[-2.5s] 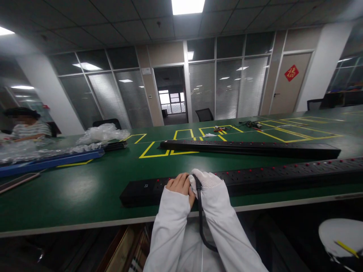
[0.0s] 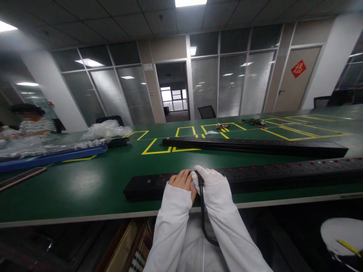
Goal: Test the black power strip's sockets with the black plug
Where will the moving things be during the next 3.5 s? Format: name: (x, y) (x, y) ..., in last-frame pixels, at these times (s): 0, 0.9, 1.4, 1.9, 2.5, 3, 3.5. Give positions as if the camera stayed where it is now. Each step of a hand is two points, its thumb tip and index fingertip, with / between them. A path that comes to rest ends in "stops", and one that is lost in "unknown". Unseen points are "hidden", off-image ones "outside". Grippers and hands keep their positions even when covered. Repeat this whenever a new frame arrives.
black plug with cable: (200, 178) (200, 180) (199, 179) (200, 179) (203, 171) (199, 178) (221, 166)
right hand: (195, 175)/(195, 169) (195, 175)/(195, 170) (195, 175)/(195, 170) (196, 174)/(198, 171) (195, 170)/(199, 165) (190, 172)/(197, 171) (210, 160)/(216, 166)

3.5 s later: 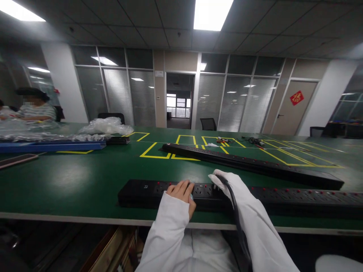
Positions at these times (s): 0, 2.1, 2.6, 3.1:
black plug with cable: (221, 181) hidden (213, 191) (213, 192)
left hand: (189, 197)/(195, 183) (199, 199)/(203, 182) (195, 192)/(200, 189) (194, 191)/(199, 190)

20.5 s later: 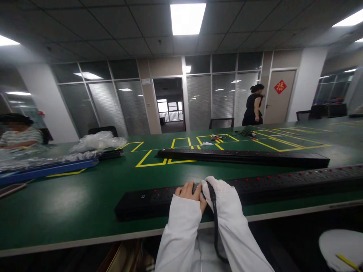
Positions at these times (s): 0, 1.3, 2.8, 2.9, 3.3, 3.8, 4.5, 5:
black plug with cable: (211, 190) (222, 182) hidden hidden (222, 186) stops
right hand: (206, 182)/(208, 184) (214, 175)/(219, 179) unknown

